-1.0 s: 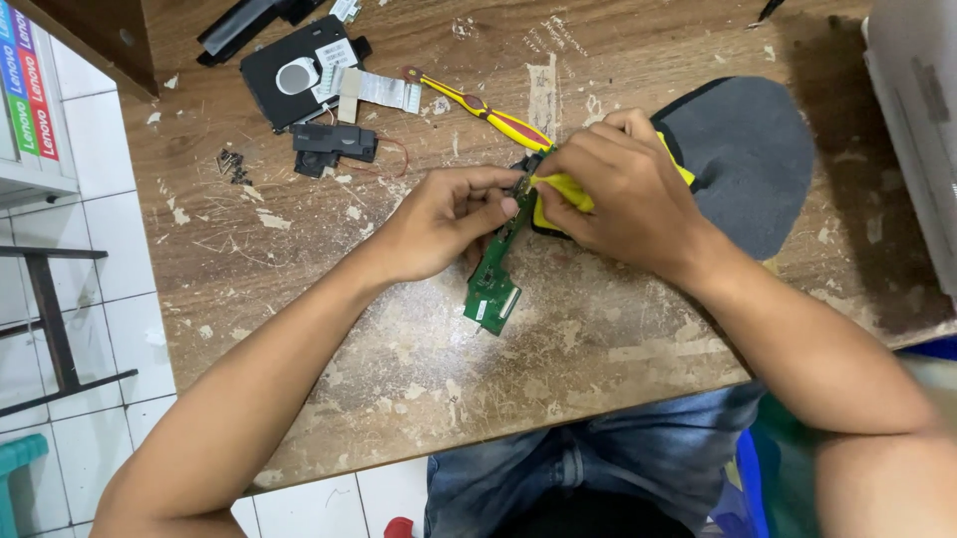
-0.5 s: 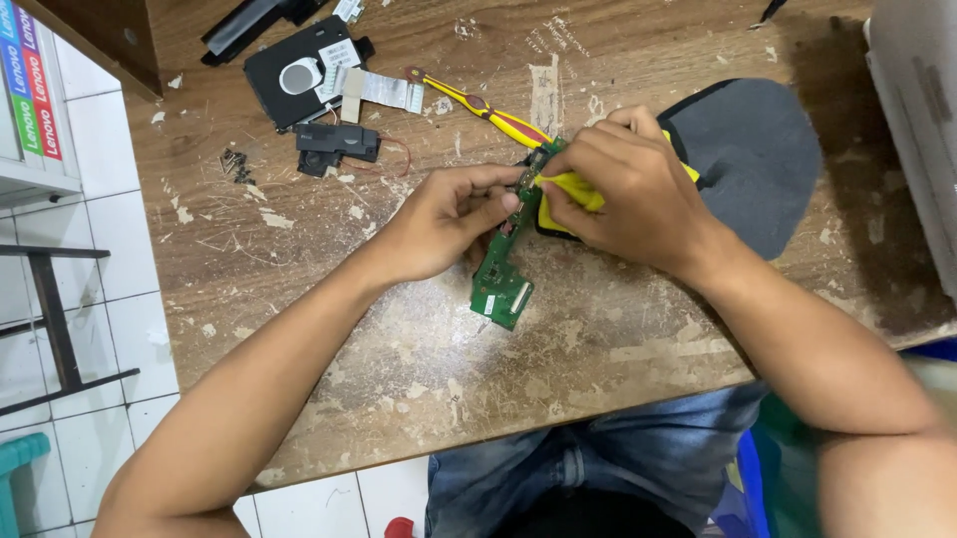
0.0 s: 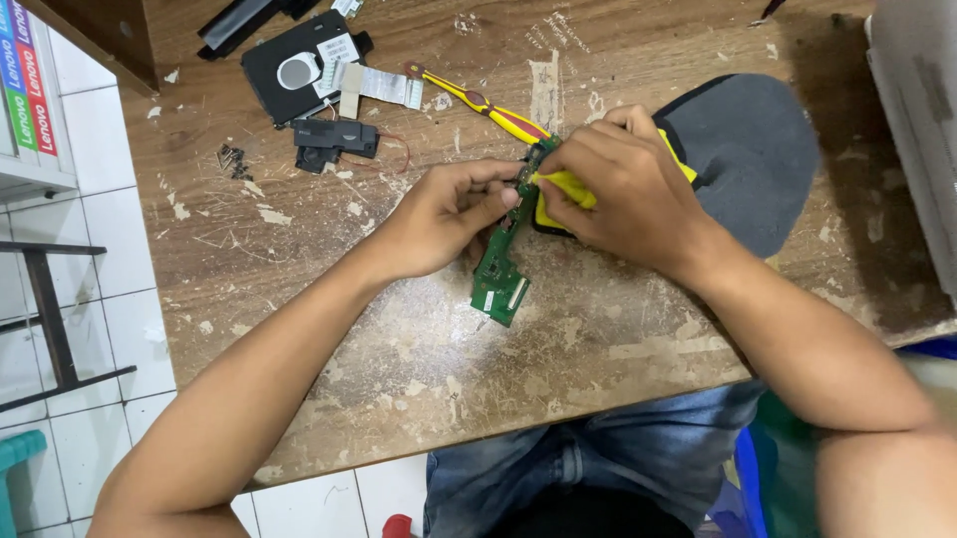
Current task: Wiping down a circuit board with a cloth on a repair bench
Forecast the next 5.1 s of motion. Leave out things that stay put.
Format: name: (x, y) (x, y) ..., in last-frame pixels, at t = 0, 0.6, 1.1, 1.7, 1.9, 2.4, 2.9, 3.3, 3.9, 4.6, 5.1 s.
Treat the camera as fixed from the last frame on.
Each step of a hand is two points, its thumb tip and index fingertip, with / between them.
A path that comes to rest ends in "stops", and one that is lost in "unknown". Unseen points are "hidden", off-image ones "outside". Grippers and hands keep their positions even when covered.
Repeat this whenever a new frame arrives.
yellow and grey cloth: (706, 164) (690, 166) (691, 165) (694, 164) (687, 165) (690, 166) (694, 165) (695, 165) (691, 166) (697, 165) (688, 163)
right hand: (540, 177)/(550, 177) (525, 205)/(532, 202) (524, 206)/(537, 207) (526, 204)/(532, 200) (522, 207)/(530, 206) (523, 210)/(532, 207) (525, 204)/(533, 200) (526, 202)/(533, 200) (523, 207)/(529, 203) (529, 198)/(538, 194) (524, 208)/(537, 204)

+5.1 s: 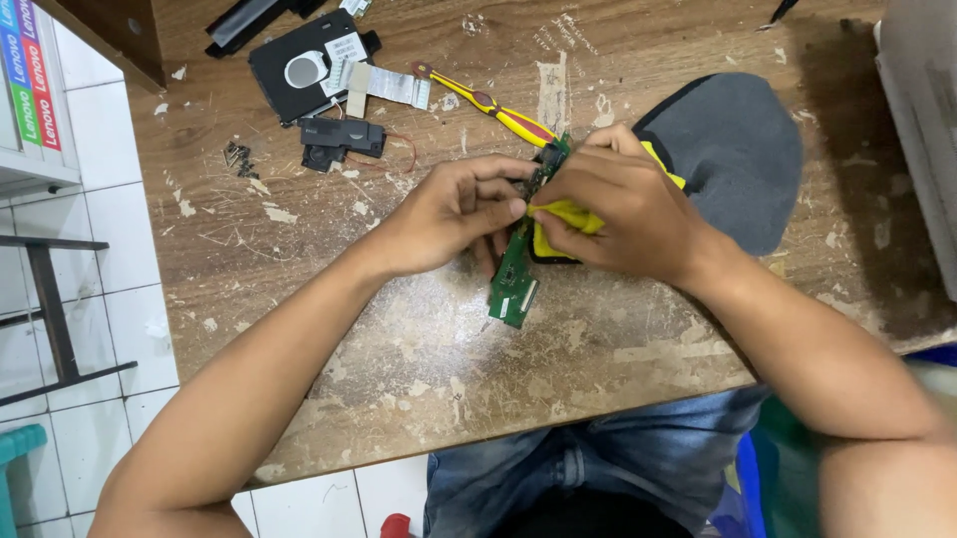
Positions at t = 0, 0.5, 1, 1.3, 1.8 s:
yellow and grey cloth: (697, 167) (700, 167) (707, 167) (710, 166) (718, 164)
right hand: (531, 210)/(544, 206) (535, 203)/(543, 202) (542, 193)/(552, 194) (543, 190)/(554, 193) (560, 173)/(571, 175)

